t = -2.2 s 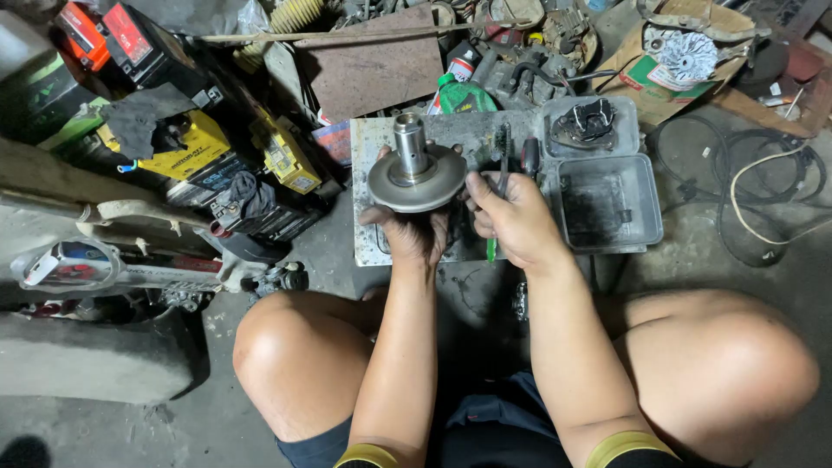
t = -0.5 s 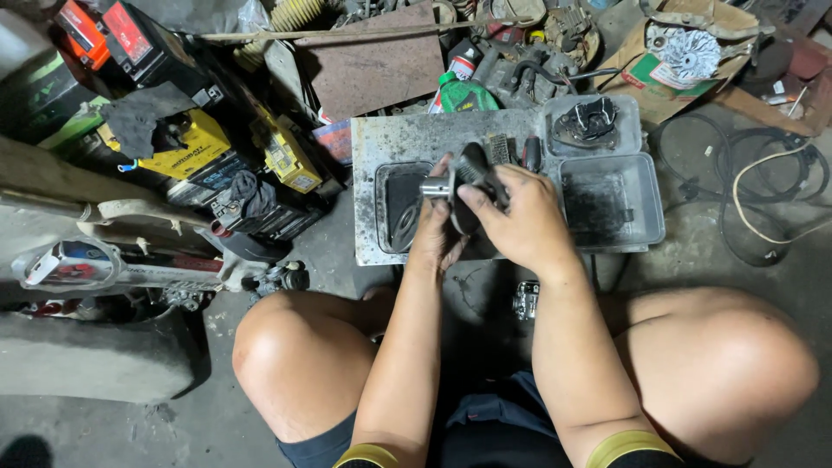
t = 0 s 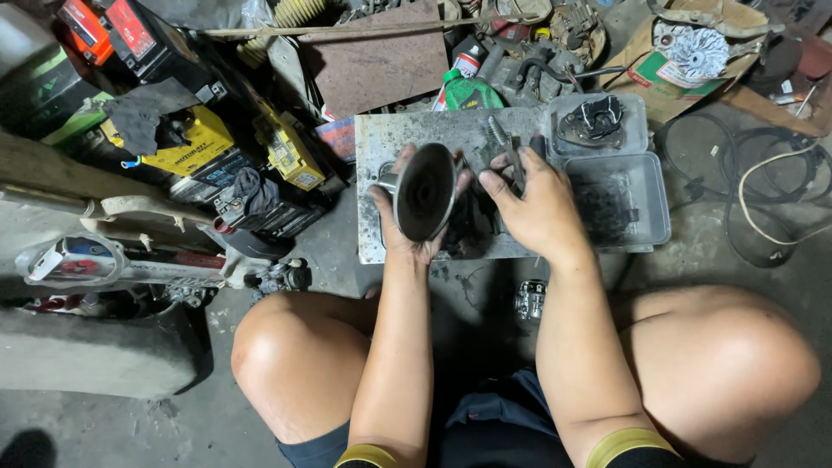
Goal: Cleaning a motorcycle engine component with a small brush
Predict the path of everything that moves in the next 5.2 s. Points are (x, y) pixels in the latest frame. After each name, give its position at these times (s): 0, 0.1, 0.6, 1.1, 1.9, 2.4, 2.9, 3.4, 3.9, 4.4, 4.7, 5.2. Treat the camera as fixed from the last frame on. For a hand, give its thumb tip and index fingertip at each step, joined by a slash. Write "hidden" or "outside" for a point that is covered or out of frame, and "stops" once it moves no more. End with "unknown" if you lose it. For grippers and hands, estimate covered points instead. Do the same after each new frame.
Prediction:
metal pulley disc with shaft: (422, 192) (414, 184) (375, 179) (356, 186) (355, 185) (384, 178) (397, 176) (398, 177) (405, 179) (381, 178) (370, 181) (382, 179)
green-handled toothbrush: (514, 166) (507, 159) (466, 196) (446, 198) (448, 200) (447, 182) (451, 213) (470, 185) (466, 168) (451, 188) (437, 216) (441, 220)
left hand: (366, 186)/(408, 146) (353, 186)/(394, 151) (305, 187)/(365, 149) (293, 204)/(336, 160) (292, 205)/(337, 154) (324, 189)/(369, 147) (338, 187)/(387, 145) (334, 182)/(391, 140) (343, 175)/(398, 149) (327, 178)/(379, 148) stops
right hand: (488, 177)/(498, 170) (497, 179)/(499, 168) (470, 204)/(468, 193) (452, 205)/(450, 201) (462, 205)/(461, 204) (458, 188)/(450, 188) (459, 215)/(454, 217) (480, 185)/(477, 185) (477, 170)/(473, 171) (464, 192)/(459, 189) (451, 222)/(447, 232) (456, 226)/(449, 229)

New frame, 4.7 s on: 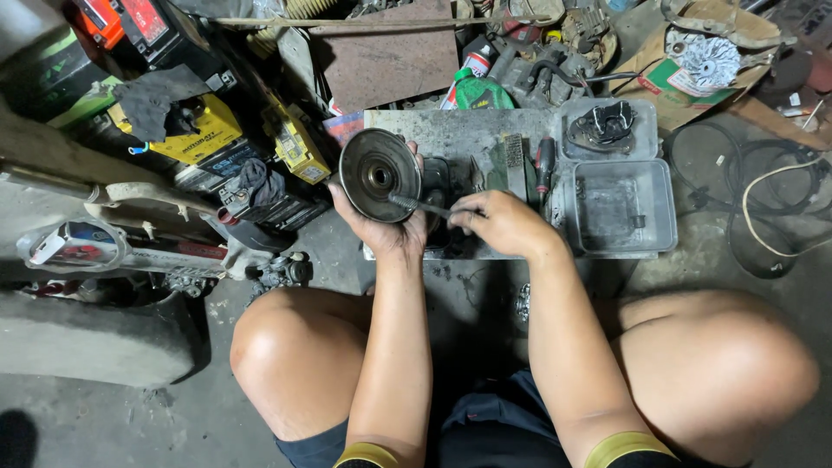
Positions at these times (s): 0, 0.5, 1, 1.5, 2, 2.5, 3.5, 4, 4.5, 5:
metal pulley disc with shaft: (380, 175) (392, 174) (418, 173) (428, 176) (439, 176) (433, 176) (419, 191) (422, 189) (389, 176) (378, 170)
green-handled toothbrush: (446, 213) (450, 217) (443, 199) (451, 201) (472, 166) (463, 189) (487, 166) (479, 158) (462, 184) (454, 183)
left hand: (333, 170)/(386, 140) (338, 172)/(389, 143) (359, 171)/(411, 143) (369, 167)/(421, 141) (382, 168)/(429, 144) (380, 162)/(420, 141) (378, 163)/(419, 158) (384, 157)/(424, 157) (335, 157)/(379, 140) (350, 176)/(351, 139)
right hand: (460, 219)/(455, 230) (465, 224)/(458, 227) (453, 207)/(446, 212) (468, 204)/(458, 209) (485, 180)/(484, 179) (475, 191)/(474, 188) (494, 169)/(505, 168) (486, 159)/(498, 157) (470, 186)/(476, 183) (457, 185)/(459, 182)

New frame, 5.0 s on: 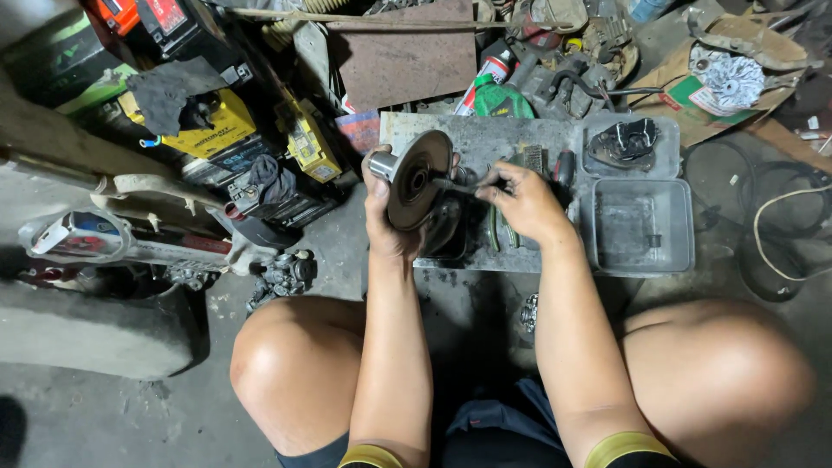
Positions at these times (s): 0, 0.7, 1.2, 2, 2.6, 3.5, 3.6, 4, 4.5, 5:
green-handled toothbrush: (478, 192) (471, 201) (461, 217) (470, 207) (481, 173) (462, 216) (452, 224) (469, 208) (465, 213) (470, 199)
left hand: (388, 184)/(388, 146) (373, 191)/(377, 139) (370, 187)/(380, 153) (370, 181)/(383, 156) (373, 181)/(380, 159) (353, 184)/(389, 142) (355, 185)/(389, 143) (358, 188)/(381, 152) (364, 187)/(397, 141) (367, 184)/(383, 154)
right hand: (482, 194)/(484, 191) (469, 208)/(475, 203) (459, 221)/(464, 217) (475, 216)/(478, 215) (485, 181)/(492, 178) (468, 222)/(473, 228) (459, 227)/(465, 234) (478, 217)/(481, 217) (469, 220)/(474, 217) (479, 206)/(483, 201)

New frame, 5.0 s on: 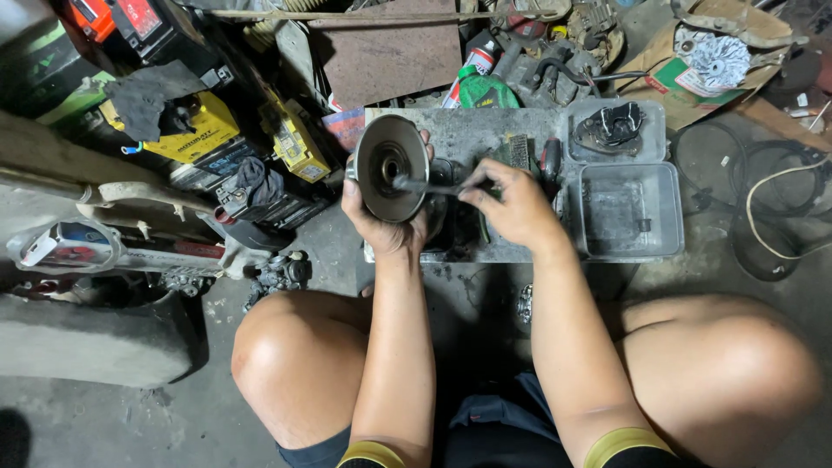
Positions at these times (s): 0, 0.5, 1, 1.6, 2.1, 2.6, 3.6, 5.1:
metal pulley disc with shaft: (391, 169) (375, 169) (376, 171) (377, 171) (376, 171) (373, 171) (393, 169) (417, 170)
green-handled toothbrush: (454, 190) (469, 199) (463, 202) (457, 201) (458, 201) (459, 197) (431, 206) (466, 218)
left hand: (345, 179)/(361, 148) (338, 183)/(340, 161) (334, 182)/(340, 161) (335, 181)/(346, 162) (333, 179)/(344, 160) (319, 180)/(346, 148) (335, 175)/(378, 141) (362, 178)/(399, 137)
right hand: (463, 196)/(467, 192) (478, 207)/(474, 201) (473, 209)/(472, 205) (463, 207)/(462, 203) (460, 208)/(461, 204) (466, 203)/(463, 199) (450, 209)/(446, 206) (488, 230)/(484, 220)

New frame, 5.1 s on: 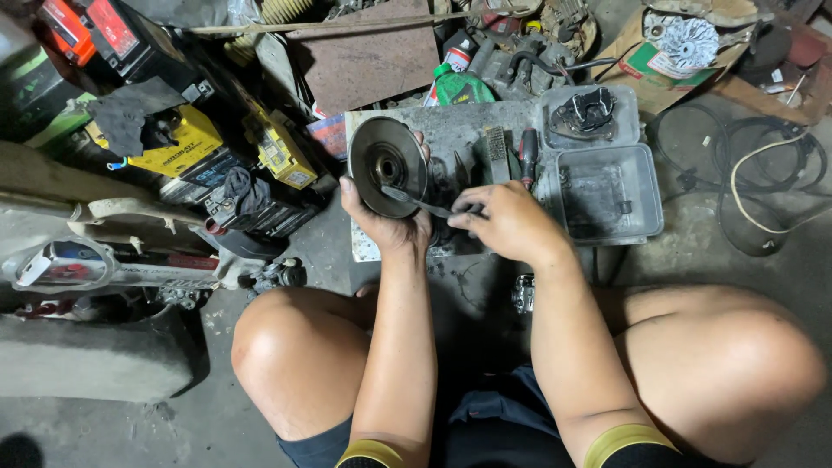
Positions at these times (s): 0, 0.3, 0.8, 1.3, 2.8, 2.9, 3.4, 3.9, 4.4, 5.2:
metal pulley disc with shaft: (387, 168) (400, 170) (403, 169) (408, 172) (400, 172) (393, 171) (404, 174) (387, 176) (375, 177) (353, 180)
green-handled toothbrush: (439, 212) (430, 199) (428, 202) (457, 161) (469, 147) (467, 160) (433, 169) (459, 166) (442, 163) (423, 184)
left hand: (333, 179)/(368, 137) (352, 179)/(371, 155) (348, 176)/(387, 137) (347, 157)/(395, 144) (348, 152)/(396, 140) (343, 150)/(389, 143) (351, 153)/(396, 145) (335, 159)/(383, 142) (318, 171)/(361, 150) (309, 202)/(317, 148)
right hand: (461, 222)/(457, 213) (451, 213)/(445, 214) (440, 214)/(438, 213) (479, 169)/(474, 162) (483, 155)/(485, 151) (484, 169)/(485, 164) (451, 173)/(449, 171) (477, 173)/(477, 170) (457, 167)/(461, 166) (431, 185)/(435, 185)

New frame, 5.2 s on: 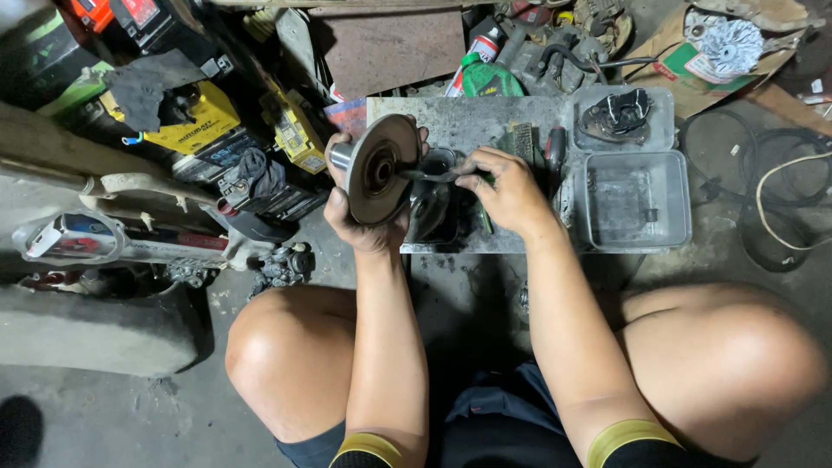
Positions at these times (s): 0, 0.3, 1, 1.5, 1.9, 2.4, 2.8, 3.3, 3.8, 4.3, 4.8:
green-handled toothbrush: (449, 177) (442, 199) (448, 196) (436, 216) (447, 201) (460, 171) (458, 163) (454, 198) (452, 207) (451, 200) (469, 194)
left hand: (335, 191)/(345, 134) (348, 190)/(334, 136) (353, 187)/(329, 132) (347, 182)/(339, 133) (340, 183)/(347, 142) (353, 178)/(348, 149) (355, 180)/(354, 138) (346, 177)/(351, 143) (343, 178)/(357, 140) (346, 178)/(362, 137) (350, 180)/(353, 132)
right hand: (457, 179)/(462, 179) (453, 202)/(452, 203) (456, 201)/(457, 200) (445, 222)/(448, 228) (457, 206)/(457, 204) (472, 177)/(475, 173) (466, 170)/(473, 169) (470, 204)/(467, 202) (462, 212)/(464, 213) (468, 203)/(469, 203) (489, 196)/(488, 196)

